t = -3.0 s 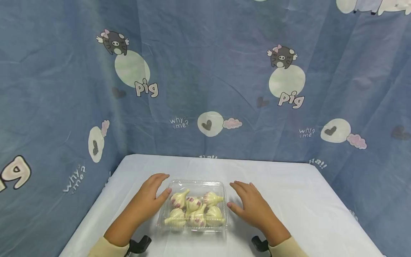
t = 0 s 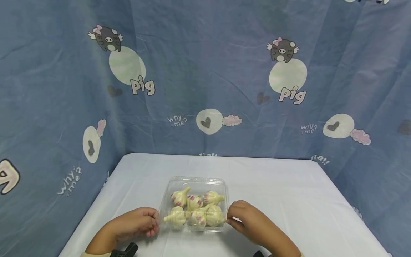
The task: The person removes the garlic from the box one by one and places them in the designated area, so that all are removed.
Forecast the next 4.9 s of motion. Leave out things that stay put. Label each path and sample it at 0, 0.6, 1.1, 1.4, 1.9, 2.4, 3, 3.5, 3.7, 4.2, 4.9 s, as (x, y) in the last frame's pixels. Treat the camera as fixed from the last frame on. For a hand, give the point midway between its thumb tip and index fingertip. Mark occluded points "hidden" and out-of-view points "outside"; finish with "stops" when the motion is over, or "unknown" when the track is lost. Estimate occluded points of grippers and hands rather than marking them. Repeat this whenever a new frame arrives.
clear plastic clamshell box: (194, 204) (195, 202) (195, 199) stops
left hand: (149, 221) (161, 181) (161, 182) (161, 181) (160, 177) (161, 177) (162, 181) stops
right hand: (218, 221) (220, 202) (220, 177) (222, 168) (218, 171) (215, 177) (216, 182) (216, 183) (216, 182) (222, 180) (213, 192)

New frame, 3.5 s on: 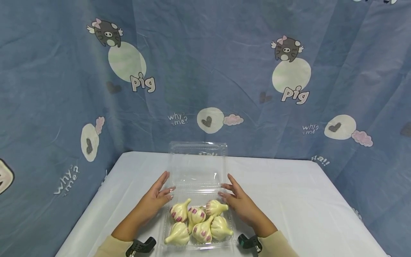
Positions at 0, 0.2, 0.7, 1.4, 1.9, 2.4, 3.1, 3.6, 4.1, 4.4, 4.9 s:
right hand: (216, 183) (217, 183) (223, 181) (215, 193) (209, 205) (207, 208) (206, 208) (205, 209) (207, 208) stops

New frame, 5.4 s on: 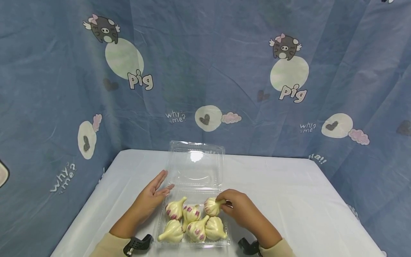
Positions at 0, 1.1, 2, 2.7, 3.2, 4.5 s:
purple-streaked garlic bulb: (213, 206) (215, 201) (223, 196) (232, 195) (239, 194) (257, 195)
right hand: (209, 204) (213, 198) (221, 194) (230, 192) (236, 192) (254, 192)

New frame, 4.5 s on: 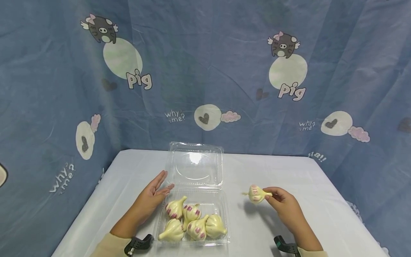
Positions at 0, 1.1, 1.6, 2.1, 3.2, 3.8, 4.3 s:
purple-streaked garlic bulb: (256, 194) (272, 194) (274, 196) stops
right hand: (254, 191) (269, 192) (271, 194) (271, 198) (278, 195) (261, 188) (237, 198)

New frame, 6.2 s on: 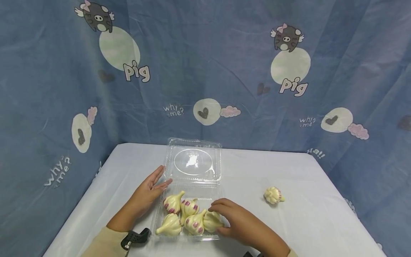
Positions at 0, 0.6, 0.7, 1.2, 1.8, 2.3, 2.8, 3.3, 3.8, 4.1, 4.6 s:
purple-streaked garlic bulb: (212, 221) (211, 220) (211, 219) (212, 218) (212, 220) (212, 219) (216, 215) (224, 210) (233, 203) (240, 199) (248, 194)
right hand: (204, 219) (207, 220) (207, 220) (209, 217) (209, 217) (211, 214) (215, 210) (223, 205) (233, 200) (240, 196) (248, 192)

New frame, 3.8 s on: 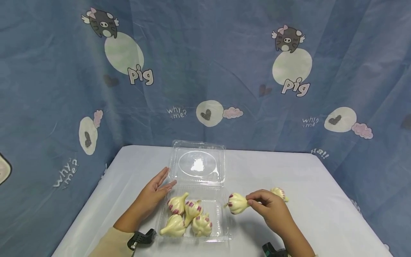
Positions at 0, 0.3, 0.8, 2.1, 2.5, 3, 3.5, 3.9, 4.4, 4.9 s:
purple-streaked garlic bulb: (237, 203) (243, 199) (252, 194) (270, 188) (277, 185) (286, 187) (296, 190) (300, 193) (298, 195) (296, 195)
right hand: (237, 200) (243, 196) (252, 192) (271, 187) (277, 186) (287, 188) (297, 192) (301, 195) (299, 199) (294, 198)

